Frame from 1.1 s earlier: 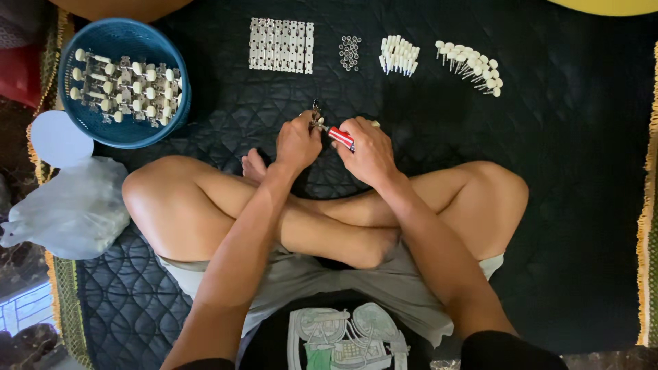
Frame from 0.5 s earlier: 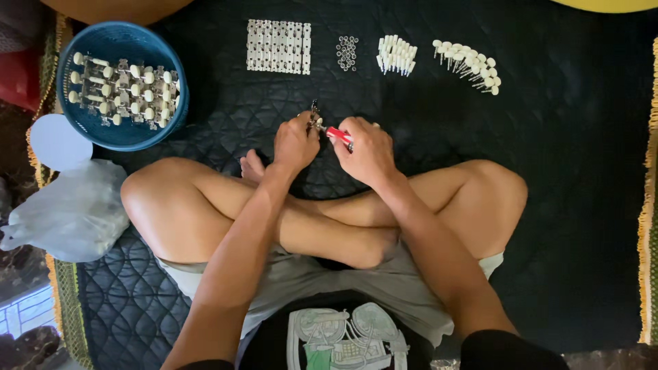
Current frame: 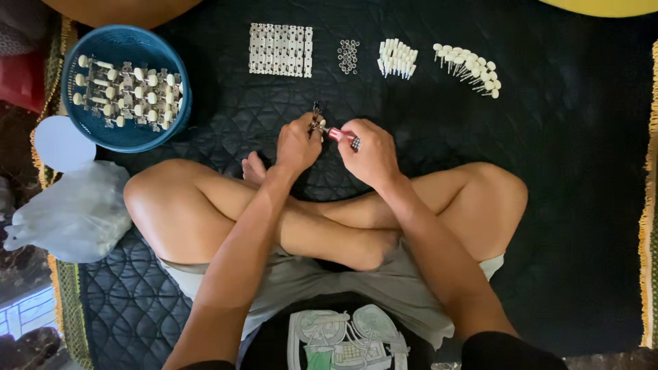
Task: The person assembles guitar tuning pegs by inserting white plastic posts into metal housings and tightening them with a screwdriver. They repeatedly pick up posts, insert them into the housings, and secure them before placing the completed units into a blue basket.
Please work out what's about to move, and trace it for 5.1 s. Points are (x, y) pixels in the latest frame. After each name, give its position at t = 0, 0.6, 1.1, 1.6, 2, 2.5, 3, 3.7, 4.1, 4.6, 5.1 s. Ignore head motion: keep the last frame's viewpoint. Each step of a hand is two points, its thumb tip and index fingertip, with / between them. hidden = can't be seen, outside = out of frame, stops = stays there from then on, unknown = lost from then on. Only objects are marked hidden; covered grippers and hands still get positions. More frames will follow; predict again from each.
flag-patterned screwdriver: (340, 137) (342, 133) (346, 135) (348, 135) (349, 135) (360, 148) (356, 168) stops
metal tuner plate with white knobs: (318, 122) (320, 124) (321, 124) (323, 125) (322, 124) (316, 119) (326, 131) (337, 157) (337, 163) (335, 167) (334, 170)
left hand: (317, 129)/(322, 123) (322, 129)/(328, 119) (326, 130)/(331, 118) (324, 132)/(332, 123) (325, 129)/(331, 122) (325, 118)/(326, 114) (338, 130)/(337, 126) (348, 164)/(351, 159) (343, 170)/(353, 159) (341, 177)/(349, 169) (339, 182)/(348, 174)
right hand: (342, 137)/(342, 131) (341, 137)/(343, 125) (344, 139)/(342, 133) (344, 136)/(346, 133) (345, 135)/(348, 133) (361, 140)/(365, 139) (352, 133)/(348, 130) (346, 150)/(346, 159) (342, 152)/(342, 157) (342, 158)/(351, 169) (339, 162)/(350, 169)

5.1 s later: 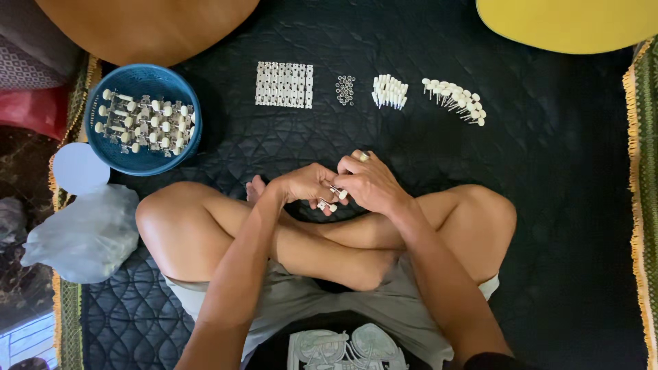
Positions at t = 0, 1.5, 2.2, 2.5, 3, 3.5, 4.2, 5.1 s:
metal tuner plate with white knobs: (333, 191) (333, 176) (330, 175) (333, 175) (331, 170) (324, 154) stops
white plastic post: hidden hidden hidden hidden hidden hidden (395, 98) (372, 104)
left hand: (338, 202)/(346, 195) (334, 188)/(348, 180) (333, 187)/(345, 180) (335, 188)/(346, 180) (335, 182)/(345, 173) (332, 164)/(336, 151) (330, 159)/(338, 141) (330, 162)/(338, 144)
right hand: (337, 183)/(348, 190) (344, 105)/(346, 106) (349, 110)/(354, 108) (348, 113)/(347, 107) (349, 110)/(352, 106) (329, 137)/(327, 144) (397, 101)/(393, 100) (372, 108)/(366, 106)

